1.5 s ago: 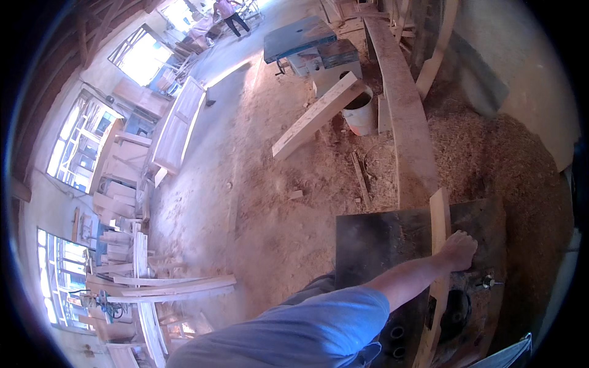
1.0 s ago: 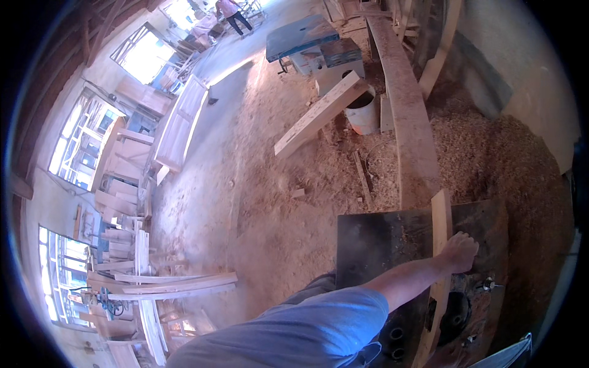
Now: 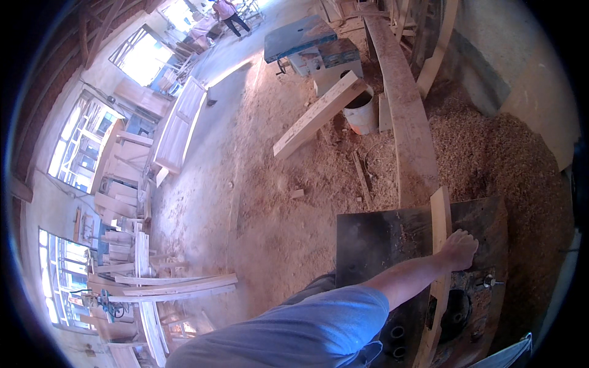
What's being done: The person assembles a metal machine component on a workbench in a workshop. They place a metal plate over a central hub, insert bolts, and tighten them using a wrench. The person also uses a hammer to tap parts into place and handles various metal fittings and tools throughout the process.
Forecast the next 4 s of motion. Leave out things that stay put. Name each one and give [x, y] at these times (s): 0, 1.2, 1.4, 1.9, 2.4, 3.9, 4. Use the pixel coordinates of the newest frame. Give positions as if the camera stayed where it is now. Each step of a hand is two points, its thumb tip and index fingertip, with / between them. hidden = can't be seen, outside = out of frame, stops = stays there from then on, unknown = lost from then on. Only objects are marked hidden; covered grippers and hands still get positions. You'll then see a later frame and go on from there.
left hand: [468, 253]/[469, 249] [473, 248]/[464, 242] [466, 252]/[463, 249] [274, 254]/[277, 251] [237, 333]/[236, 331] [260, 322]/[261, 316] [260, 320]/[261, 313]
right hand: [475, 326]/[483, 327] outside outside [457, 332]/[458, 330] [499, 257]/[503, 261] [447, 293]/[464, 278] [448, 293]/[466, 277]

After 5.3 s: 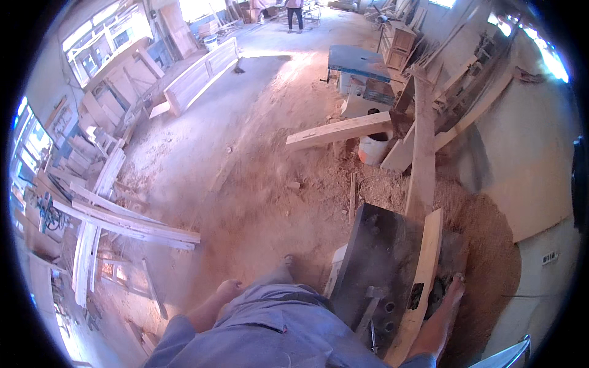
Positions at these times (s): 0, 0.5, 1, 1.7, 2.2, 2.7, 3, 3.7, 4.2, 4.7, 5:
long steel T-handle bolt: [456, 279] [473, 286] [467, 288] [467, 286] [467, 285] [467, 283] [465, 293] [463, 292] [465, 283] [461, 282] [461, 286]
left hand: [243, 287]/[244, 283] [235, 286]/[235, 286] [237, 271]/[239, 269] [242, 277]/[240, 275] [246, 266]/[243, 267] [372, 218]/[366, 218] [439, 213]/[437, 210] [444, 222]/[445, 211] stops
right hand: [462, 280]/[461, 284] [469, 286]/[469, 289] [471, 289]/[473, 287] [472, 277]/[473, 283] [465, 277]/[470, 276] [464, 282]/[471, 281] [466, 287]/[479, 293] [461, 286]/[471, 295] [461, 283]/[468, 276] [455, 284]/[459, 277] [448, 295]/[451, 290]

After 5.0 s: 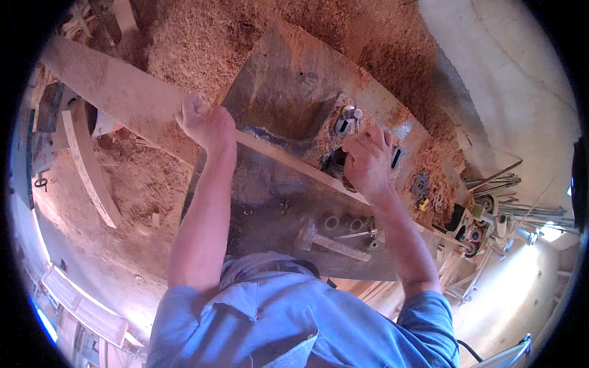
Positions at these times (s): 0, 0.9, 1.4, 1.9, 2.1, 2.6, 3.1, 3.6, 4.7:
long steel T-handle bolt: [351, 116] [357, 116] [341, 105] [356, 113] [357, 109] [364, 104] [348, 114] [351, 112] [360, 100]
left hand: [210, 108]/[197, 93] [215, 112]/[205, 92] [257, 100]/[256, 87] [263, 98]/[261, 88] [262, 96]/[260, 87] [262, 93]/[259, 83] stops
right hand: [352, 152]/[346, 145] [376, 115]/[381, 101] [340, 121]/[332, 108] [344, 119]/[365, 101] [348, 116]/[367, 94] [371, 101]/[374, 93] [352, 118]/[344, 108] [349, 116]/[361, 97] [349, 100]/[365, 89]

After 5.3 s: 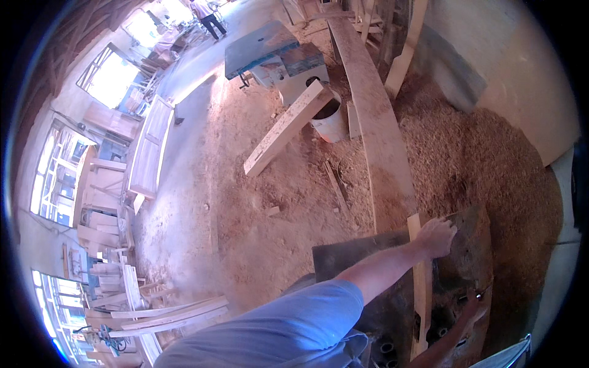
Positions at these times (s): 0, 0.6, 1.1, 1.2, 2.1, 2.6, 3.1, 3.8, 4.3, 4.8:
long steel T-handle bolt: [477, 296] [474, 297] [471, 299] [471, 297] [486, 300] [401, 310] [377, 341] [403, 324] stops
left hand: [446, 242]/[447, 234] [447, 241]/[447, 234] [446, 240]/[447, 235] [447, 240]/[447, 235] [446, 241]/[447, 234] [436, 228]/[435, 222] [439, 221]/[439, 215] [415, 229]/[416, 222] [449, 270]/[437, 269] [449, 286]/[431, 281]
right hand: [471, 291]/[481, 291] [471, 290]/[480, 288] [468, 299]/[473, 289] [465, 297]/[475, 287] [491, 293]/[498, 287] [405, 318]/[409, 314] [376, 355]/[386, 352] outside [437, 350]/[431, 353] [428, 352]/[424, 352]

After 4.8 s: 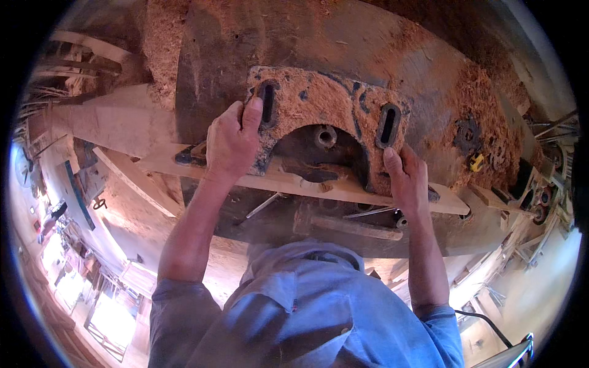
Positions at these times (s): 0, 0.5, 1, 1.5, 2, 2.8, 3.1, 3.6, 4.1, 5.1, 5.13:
cast metal fence with wooden board: [319, 149] [319, 150] [316, 157] [294, 195] [276, 237] [224, 236] [186, 201] [177, 196] [166, 200] stops
dark metal cutter head: [323, 147] [323, 147] [323, 147] [323, 147] [323, 147] [323, 147] [323, 147] [323, 147] [326, 124] [256, 205] [246, 191]
left hand: [258, 99]/[245, 123] [263, 106]/[242, 125] [253, 109]/[231, 131] [244, 144]/[227, 150] [248, 207]/[238, 192] [200, 183]/[196, 169] [163, 147]/[165, 138] [163, 127]/[158, 111] [320, 90]/[319, 76] [237, 139]/[248, 121] [226, 143]/[234, 124]
right hand: [384, 154]/[386, 152] [389, 155]/[390, 160] [386, 171]/[397, 173] [369, 233]/[378, 226] [326, 284]/[328, 280] [249, 285]/[263, 274] [210, 241]/[224, 237] [287, 203]/[291, 193] [339, 137]/[345, 124] [282, 198]/[309, 178] [274, 204]/[299, 185]

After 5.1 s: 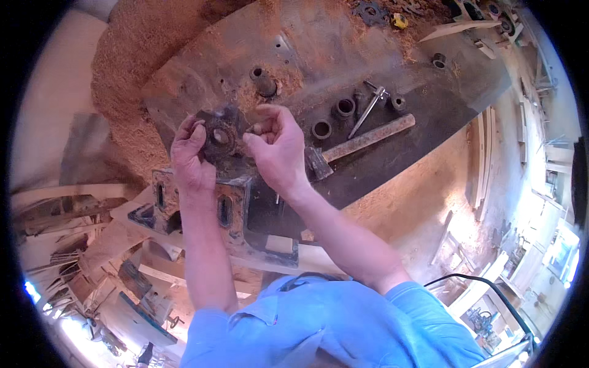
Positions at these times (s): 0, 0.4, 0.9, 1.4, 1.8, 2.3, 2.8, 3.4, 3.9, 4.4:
dark metal cutter head: [220, 135] [210, 159] [200, 156] [200, 153] [201, 155] [200, 153] stops
dark steel spacer ring: [321, 130] [321, 128] [326, 128] [338, 127] [339, 126] [333, 129] [320, 106] [268, 64] [265, 90] [280, 65]
left hand: [198, 126]/[196, 114] [192, 152]/[178, 143] [201, 149]/[192, 151] [198, 146]/[191, 148] [196, 144]/[189, 145] [200, 146]/[192, 146] [205, 144]/[195, 145] stops
right hand: [249, 135]/[259, 113] [323, 131]/[321, 111] [327, 136]/[327, 120] [340, 127]/[340, 115] [355, 113]/[344, 91] [348, 132]/[334, 111] [324, 116]/[321, 95] [275, 67]/[257, 50] [277, 99]/[279, 82] [266, 78]/[277, 52]

